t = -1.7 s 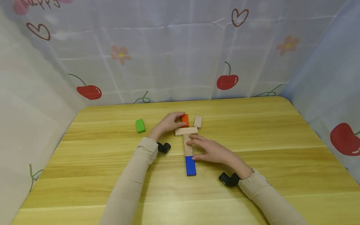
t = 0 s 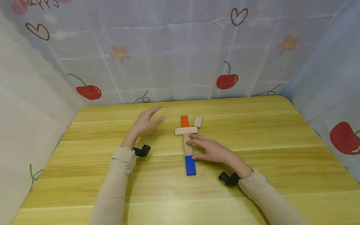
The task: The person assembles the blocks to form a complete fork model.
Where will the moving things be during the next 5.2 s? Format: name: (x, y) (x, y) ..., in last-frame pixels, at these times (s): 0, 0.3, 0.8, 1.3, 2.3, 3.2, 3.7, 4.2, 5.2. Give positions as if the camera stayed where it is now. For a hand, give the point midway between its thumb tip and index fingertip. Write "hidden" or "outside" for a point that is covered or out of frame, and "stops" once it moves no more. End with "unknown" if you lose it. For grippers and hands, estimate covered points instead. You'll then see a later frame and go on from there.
green rectangular block: (140, 126) (140, 126) (140, 126) (141, 124) (142, 124) (166, 119) (171, 121) (171, 120) (172, 123)
left hand: (164, 113) (141, 116) (138, 123) (141, 124) (141, 121) (165, 116) (171, 117) (173, 119) (173, 123)

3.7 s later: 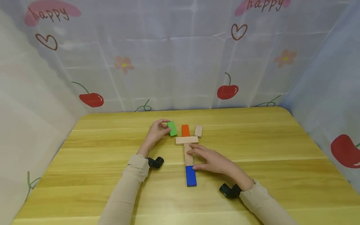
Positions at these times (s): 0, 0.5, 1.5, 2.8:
left hand: (172, 125) (174, 127) (174, 131) (160, 125)

